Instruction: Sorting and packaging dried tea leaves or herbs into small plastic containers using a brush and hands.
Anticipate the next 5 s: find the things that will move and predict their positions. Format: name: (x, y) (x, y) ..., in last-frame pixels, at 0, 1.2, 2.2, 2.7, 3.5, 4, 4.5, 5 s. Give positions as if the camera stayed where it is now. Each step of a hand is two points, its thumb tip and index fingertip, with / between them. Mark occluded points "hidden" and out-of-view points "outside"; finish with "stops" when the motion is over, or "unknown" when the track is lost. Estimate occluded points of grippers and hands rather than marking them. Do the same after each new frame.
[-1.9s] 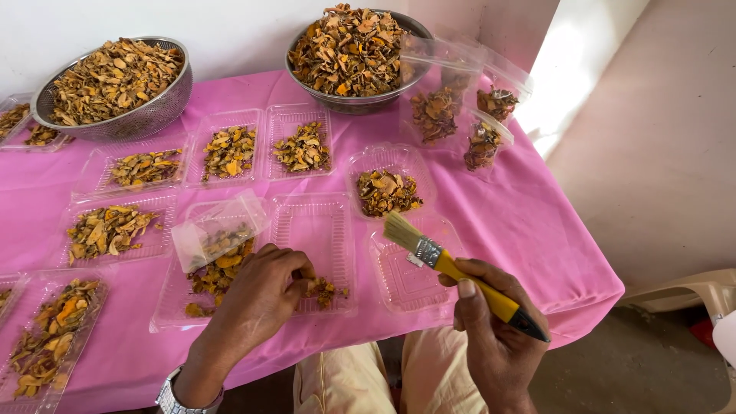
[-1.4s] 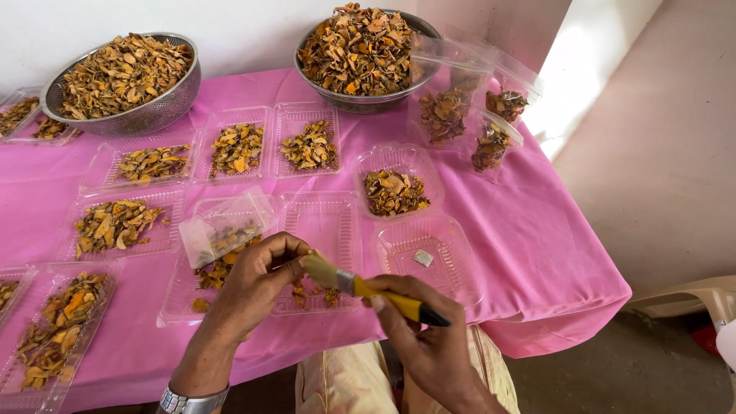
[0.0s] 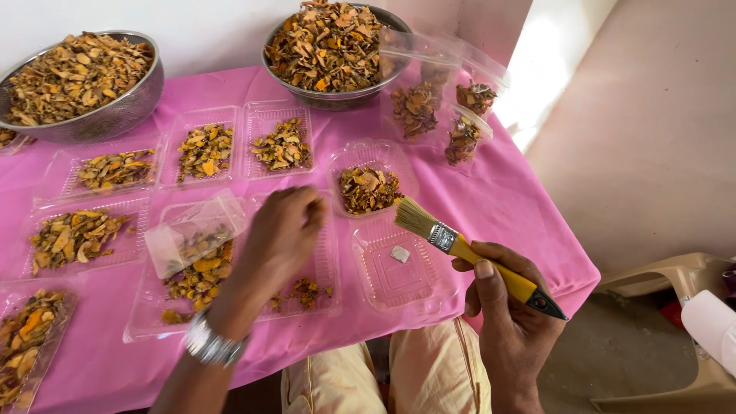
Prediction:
yellow-handled paintbrush: (471, 255) (448, 266) (477, 258) (471, 257) (459, 263) (386, 291) (343, 302) (444, 263)
pinch of dried herb pieces: hidden (277, 291) (358, 182) hidden hidden hidden hidden hidden
pinch of dried herb pieces: hidden hidden hidden hidden (308, 290) (293, 270) (280, 266) (328, 205)
left hand: (315, 223)/(319, 227) (263, 303)/(275, 301) (347, 193)/(357, 201) (310, 300)/(304, 286) (310, 298)/(306, 295) (289, 277)/(293, 274) (280, 271)/(287, 266) (332, 218)/(334, 213)
right hand: (484, 265)/(476, 247) (458, 277)/(451, 258) (489, 270)/(483, 251) (485, 266)/(478, 251) (470, 276)/(466, 255) (390, 304)/(384, 283) (348, 317)/(341, 298) (451, 279)/(448, 257)

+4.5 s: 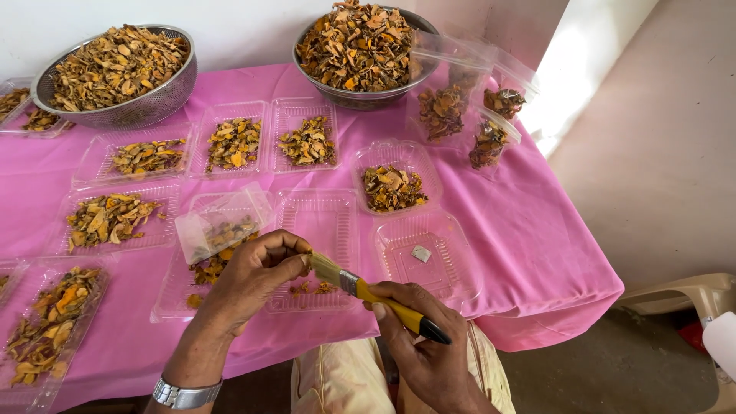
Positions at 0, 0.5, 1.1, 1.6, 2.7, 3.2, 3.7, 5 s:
yellow-handled paintbrush: (373, 294) (474, 263) (513, 261) (507, 262) (499, 264) (503, 266) (504, 267) (382, 305)
pinch of dried herb pieces: (308, 258) (357, 201) (387, 186) hidden hidden hidden hidden hidden
pinch of dried herb pieces: hidden hidden hidden hidden hidden hidden (326, 284) (309, 266)
left hand: (308, 262)/(314, 257) (360, 214)/(362, 209) (370, 192)/(382, 198) (291, 282)/(296, 276) (286, 299)/(298, 293) (311, 289)/(311, 286) (328, 293)/(316, 285) (312, 266)/(316, 267)
right hand: (378, 308)/(371, 291) (481, 279)/(478, 257) (523, 275)/(517, 254) (519, 275)/(515, 256) (512, 277)/(507, 256) (517, 280)/(511, 259) (517, 282)/(511, 261) (391, 320)/(384, 298)

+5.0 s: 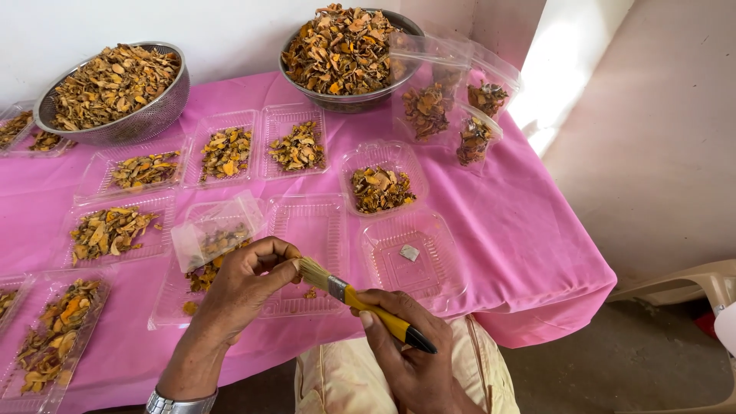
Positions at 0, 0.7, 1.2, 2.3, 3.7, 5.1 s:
yellow-handled paintbrush: (361, 301) (448, 262) (510, 255) (491, 259) (500, 259) (505, 262)
pinch of dried herb pieces: (297, 266) (342, 203) (374, 179) hidden hidden hidden
pinch of dried herb pieces: (313, 293) (313, 293) (313, 293) (313, 293) (313, 293) (331, 287)
left hand: (299, 266)/(304, 267) (344, 212)/(344, 212) (359, 192)/(366, 204) (309, 295)/(311, 282) (310, 282)/(308, 285) (320, 290)/(329, 288)
right hand: (369, 316)/(363, 294) (456, 283)/(453, 261) (522, 268)/(517, 251) (503, 271)/(499, 253) (513, 271)/(508, 252) (517, 275)/(513, 258)

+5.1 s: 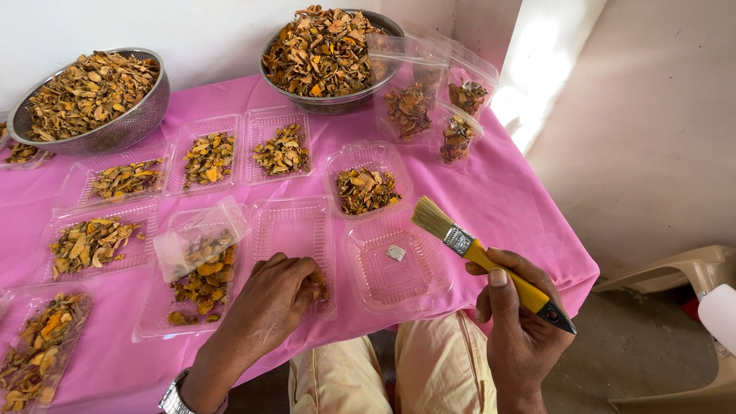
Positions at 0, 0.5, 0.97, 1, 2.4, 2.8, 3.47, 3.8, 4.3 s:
yellow-handled paintbrush: (486, 261) (484, 262) (482, 261) (482, 260) (498, 234) (499, 239) (394, 281) (307, 307) (297, 313)
small flat clear zip bag: (201, 239) (201, 239) (201, 239) (201, 239) (201, 239) (201, 239) (201, 239) (224, 230) (175, 212)
pinch of dried herb pieces: (319, 292) hidden hidden hidden (358, 186) hidden hidden hidden hidden
left hand: (307, 295)/(316, 293) (315, 298)/(321, 291) (315, 297)/(315, 300) (312, 296)/(314, 300) (356, 206)/(359, 188) (363, 184)/(365, 182) (206, 256)/(201, 224) (224, 257)/(221, 230) (164, 226)/(167, 223)
right hand: (498, 274)/(494, 257) (496, 273)/(492, 256) (494, 273)/(489, 254) (495, 273)/(490, 254) (504, 236)/(493, 234) (505, 243)/(498, 238) (398, 307)/(392, 279) (320, 327)/(298, 309) (330, 322)/(290, 300)

